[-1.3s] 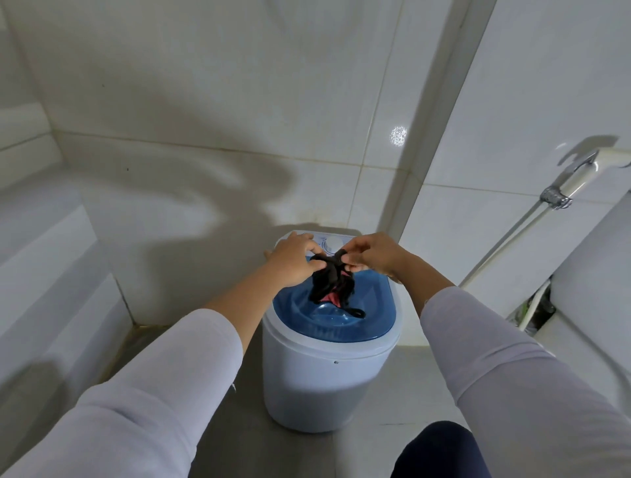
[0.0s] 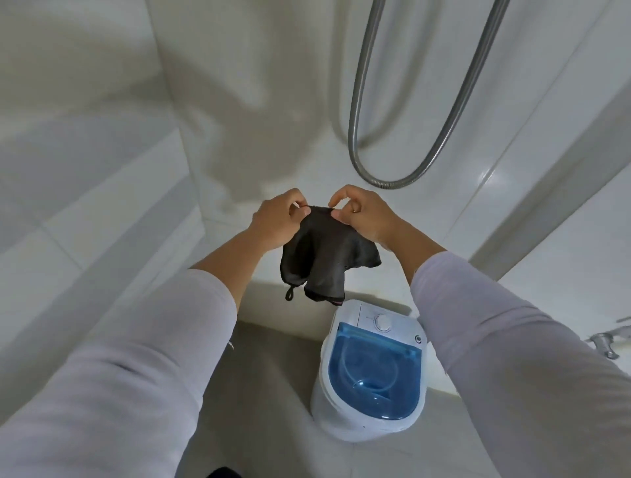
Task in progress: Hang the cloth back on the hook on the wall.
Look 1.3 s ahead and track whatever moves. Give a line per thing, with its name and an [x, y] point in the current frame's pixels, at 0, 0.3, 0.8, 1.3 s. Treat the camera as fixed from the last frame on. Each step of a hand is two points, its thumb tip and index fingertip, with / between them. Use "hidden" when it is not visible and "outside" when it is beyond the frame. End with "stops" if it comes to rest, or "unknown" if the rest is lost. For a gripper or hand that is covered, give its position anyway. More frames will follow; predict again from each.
black cloth with red trim: [326, 251] [282, 118] [235, 8] [236, 27]
left hand: [306, 206]/[304, 211] [258, 54]/[251, 55] outside outside
right hand: [334, 212]/[329, 210] [307, 61]/[285, 63] outside [246, 5]/[237, 9]

